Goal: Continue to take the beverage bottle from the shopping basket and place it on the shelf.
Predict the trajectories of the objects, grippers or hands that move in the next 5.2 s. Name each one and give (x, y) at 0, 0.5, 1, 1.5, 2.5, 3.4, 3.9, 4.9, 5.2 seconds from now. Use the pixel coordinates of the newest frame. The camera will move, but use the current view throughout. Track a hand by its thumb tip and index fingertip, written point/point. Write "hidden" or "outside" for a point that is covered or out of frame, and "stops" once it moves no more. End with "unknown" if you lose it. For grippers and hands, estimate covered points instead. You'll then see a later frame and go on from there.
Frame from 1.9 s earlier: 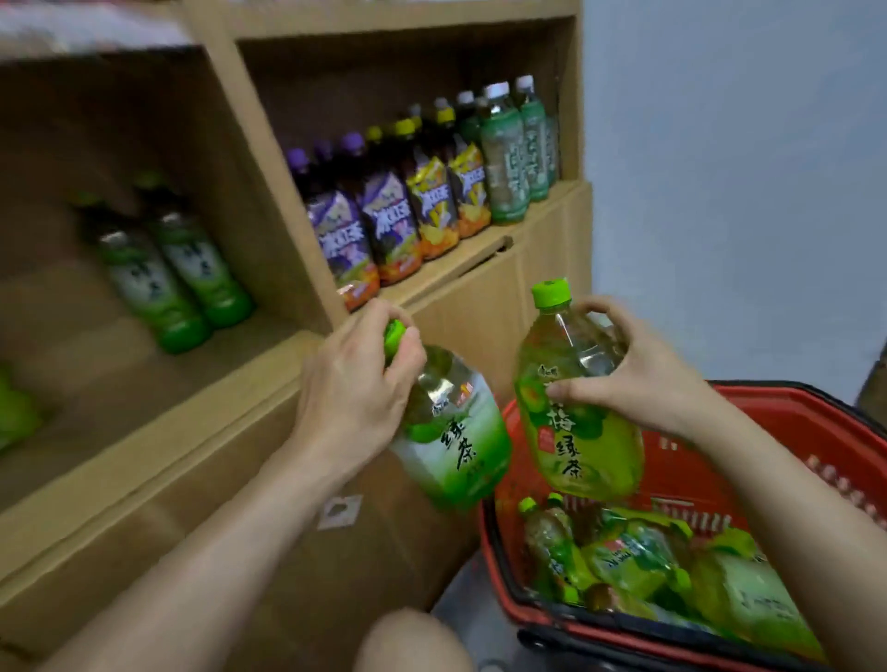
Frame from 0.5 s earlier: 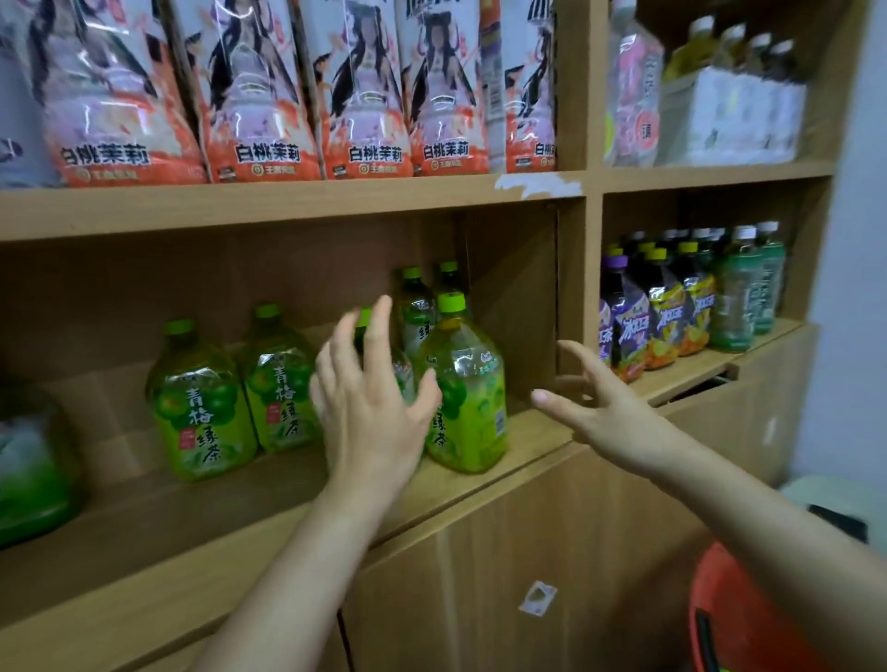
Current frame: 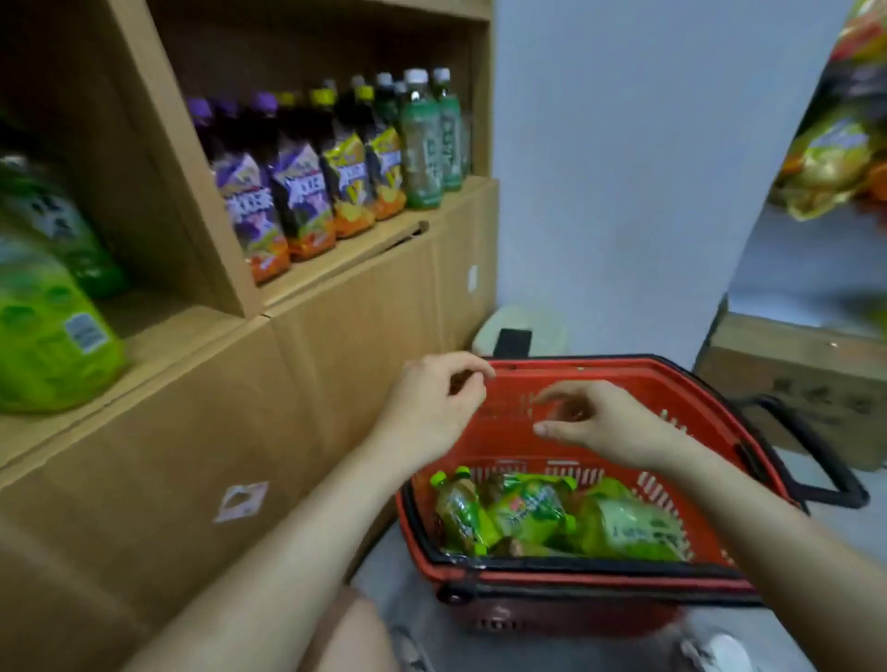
slim green tea bottle with white-green label: hidden (556, 573) (497, 459) (481, 391) (421, 391) outside outside outside outside
slim green plum tea bottle: (462, 513) (462, 513) (462, 513) (462, 513) (488, 455) outside outside outside outside
left hand: (482, 376)/(498, 378) (511, 567)/(500, 549) (486, 399)/(485, 404) (503, 403)/(488, 382) (436, 368)/(428, 372) outside outside outside/(50, 418) (459, 412)/(479, 412)
right hand: (532, 435)/(532, 411) (526, 535)/(519, 504) (503, 494)/(499, 453) (489, 438)/(474, 413) (457, 420)/(473, 392) outside outside (329, 418)/(315, 359) (594, 436)/(602, 377)

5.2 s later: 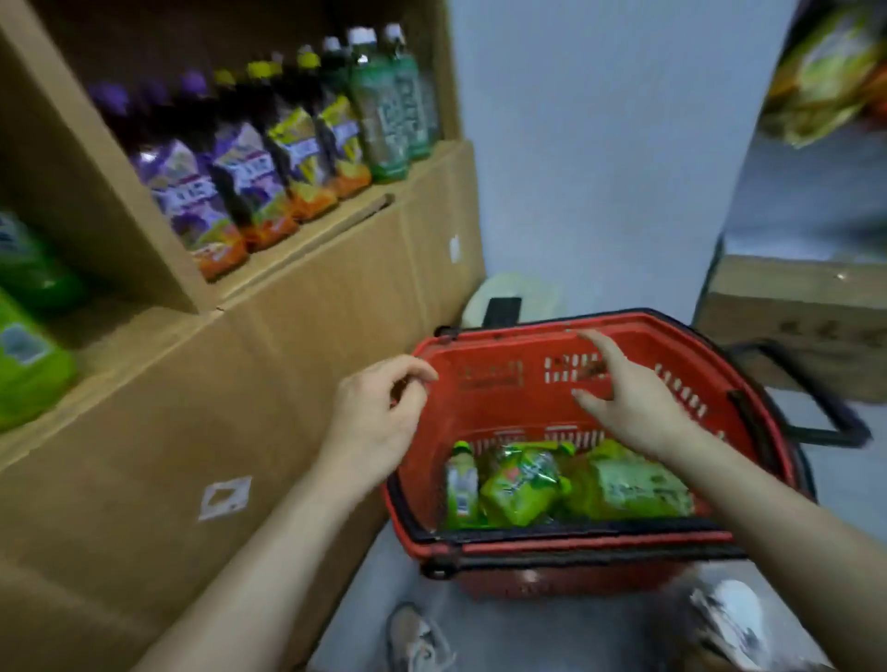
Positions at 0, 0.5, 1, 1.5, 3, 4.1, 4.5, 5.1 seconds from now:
large green plum tea bottle: (25, 363) (25, 363) (25, 363) (25, 363) (25, 363) outside outside outside
large green grape tea bottle with pale label: (631, 488) (623, 477) (565, 409) (252, 402) hidden outside stops
left hand: (419, 384)/(439, 382) (588, 496)/(576, 459) (581, 379)/(571, 375) (346, 433)/(185, 276) unknown
right hand: (571, 394)/(577, 333) (601, 493)/(592, 438) (552, 443)/(547, 381) (93, 331)/(226, 229) outside outside outside outside

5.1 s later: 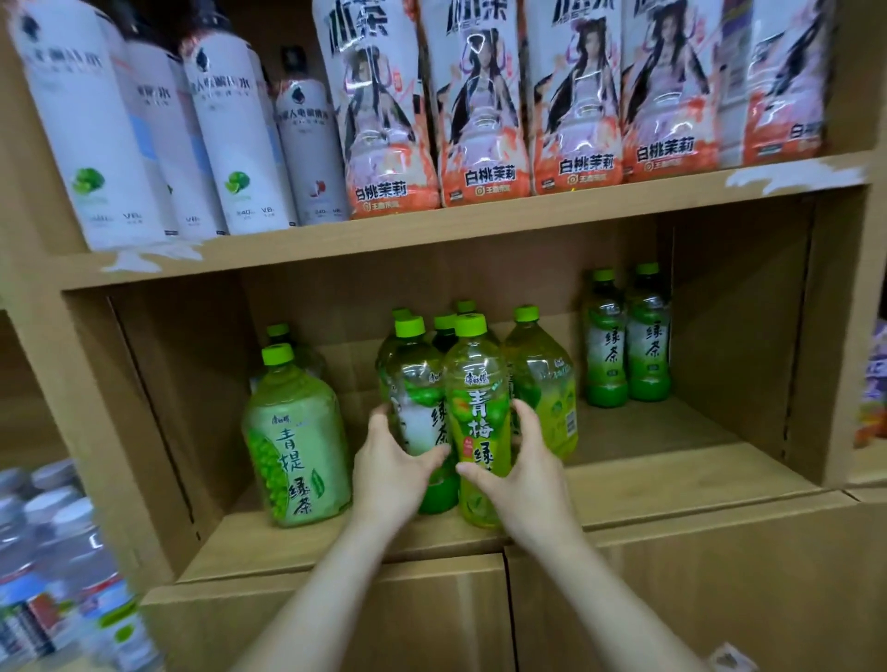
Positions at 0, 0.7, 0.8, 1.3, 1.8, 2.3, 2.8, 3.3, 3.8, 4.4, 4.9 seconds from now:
large green tea bottle with white-green label: (445, 339) (445, 339) (445, 339) (445, 339) (445, 339) (445, 339) (461, 387) (439, 390) (451, 396) (474, 386) (461, 398)
large green plum tea bottle: (538, 385) (538, 385) (538, 385) (538, 385) (538, 385) (538, 385) (534, 388) (538, 372) (525, 355) stops
slim green tea bottle with white-green label: (420, 413) (586, 417) (615, 404) (621, 359) (628, 345) (632, 343) (629, 353) stops
slim green plum tea bottle: (480, 420) (707, 391) (711, 386) (688, 359) (685, 343) (679, 343) stops
left hand: (453, 447)/(395, 410) (624, 472)/(561, 405) (650, 454)/(587, 397) (649, 403)/(592, 358) (645, 396)/(643, 354) (661, 420)/(653, 368) (495, 412)/(429, 339) (461, 414)/(400, 352) (458, 410)/(409, 355) (457, 428)/(436, 386) (414, 415)/(389, 361)
right hand: (454, 468)/(509, 393) (689, 435)/(736, 382) (695, 434)/(744, 385) (695, 404)/(721, 379) (678, 416)/(688, 369) (683, 415)/(691, 364) (519, 411)/(572, 350) (507, 400)/(569, 330) (507, 385)/(549, 315) (469, 403)/(506, 351) (441, 410)/(487, 376)

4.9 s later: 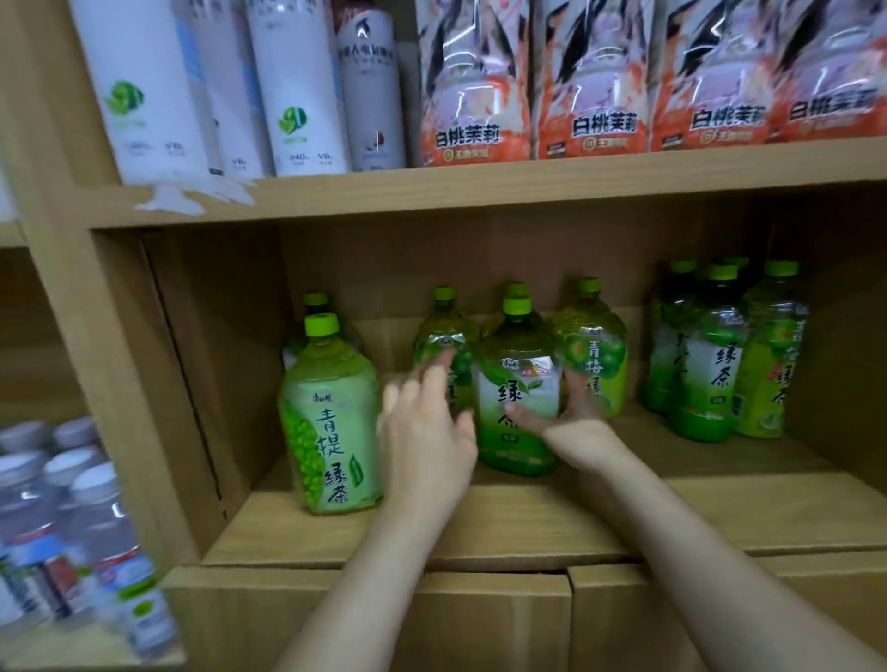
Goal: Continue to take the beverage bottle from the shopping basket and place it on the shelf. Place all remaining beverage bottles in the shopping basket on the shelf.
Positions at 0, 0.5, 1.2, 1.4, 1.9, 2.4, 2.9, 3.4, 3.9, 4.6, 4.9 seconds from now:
large green tea bottle with white-green label: (517, 392) (510, 414) (542, 432) (484, 443) (376, 440) (313, 395) (302, 393) stops
large green grape tea bottle with pale label: (333, 418) (399, 406) (447, 384) (443, 375) stops
left hand: (467, 408)/(444, 344) (436, 421)/(343, 361) (449, 383)/(381, 338) (490, 483)/(431, 379) (370, 504)/(325, 396) (329, 424)/(247, 361) (315, 438)/(297, 365) (305, 483)/(283, 427) (298, 470)/(284, 429) outside outside
right hand: (495, 404)/(541, 370) (495, 436)/(532, 383) (534, 445)/(572, 367) (492, 441)/(520, 380) (396, 439)/(414, 402) (330, 424)/(349, 362) (314, 430)/(342, 366) (303, 425)/(345, 407) (345, 438)/(340, 420) outside unknown

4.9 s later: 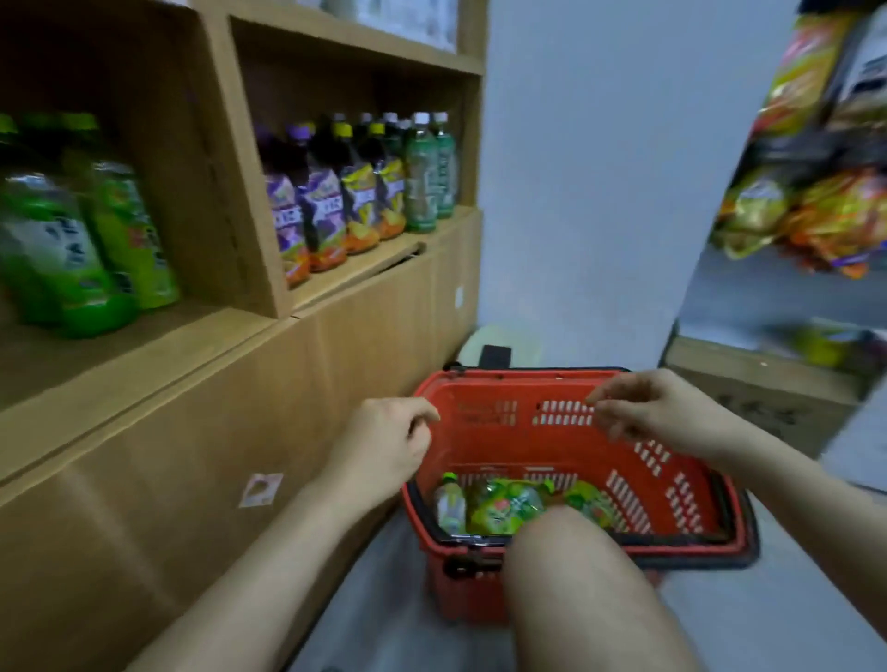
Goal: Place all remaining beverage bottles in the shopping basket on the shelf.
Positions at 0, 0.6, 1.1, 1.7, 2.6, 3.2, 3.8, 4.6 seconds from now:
large green plum tea bottle: (506, 510) (534, 512) (544, 492) (656, 462) (612, 420) (283, 288) (61, 309) (89, 334)
large green plum tea bottle: hidden (586, 508) (586, 508) (595, 503) (542, 428) (107, 318) outside outside
left hand: (418, 423)/(437, 419) (551, 499)/(529, 468) (567, 502)/(531, 447) (611, 539)/(575, 483) (538, 460)/(547, 383) (98, 399)/(72, 202) outside (428, 392)/(437, 395)
right hand: (598, 405)/(591, 413) (590, 461)/(580, 434) (604, 454)/(622, 424) (631, 448)/(663, 414) (592, 414)/(608, 368) (245, 275)/(289, 195) outside/(78, 200) (512, 403)/(502, 392)

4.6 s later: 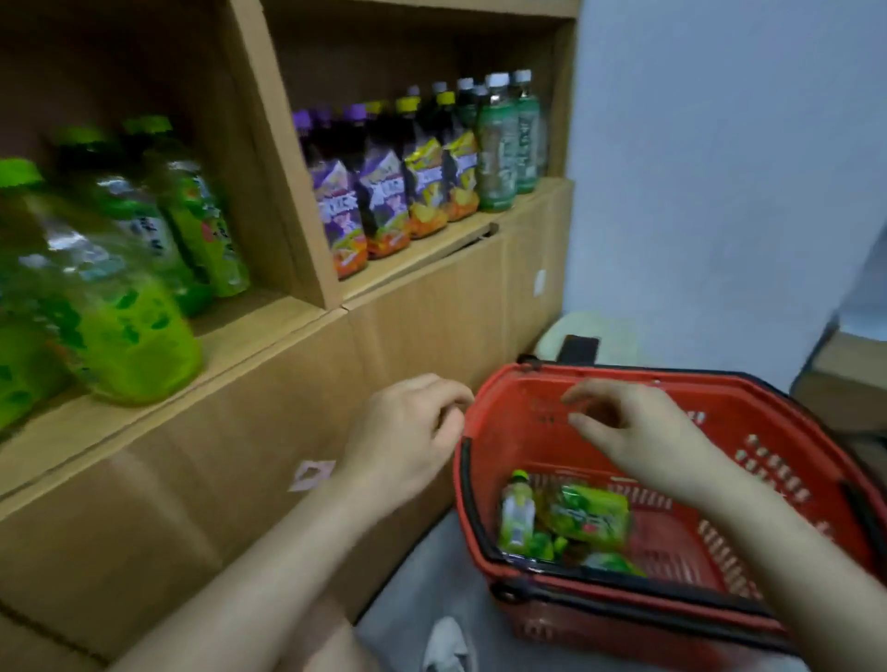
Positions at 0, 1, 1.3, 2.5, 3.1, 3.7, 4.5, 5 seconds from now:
large green plum tea bottle: (100, 298) (100, 298) (100, 298) (100, 298) (100, 298) (100, 298) (106, 316) (54, 329)
slim green tea bottle with white-green label: (517, 515) (530, 517) (658, 497) (633, 430) (231, 374) (168, 260) (195, 261) (194, 262)
large green plum tea bottle: (588, 513) (588, 513) (588, 513) (553, 408) outside outside outside outside
left hand: (457, 405)/(472, 406) (552, 534)/(541, 473) (636, 525)/(648, 480) (550, 410)/(518, 363) outside outside (135, 314)/(59, 196) (98, 322)/outside
right hand: (567, 421)/(557, 406) (618, 488)/(615, 475) (641, 455)/(674, 455) (599, 417)/(625, 376) (158, 327)/(219, 243) (79, 218)/(137, 135) (174, 297)/(212, 235) (168, 305)/(215, 244)

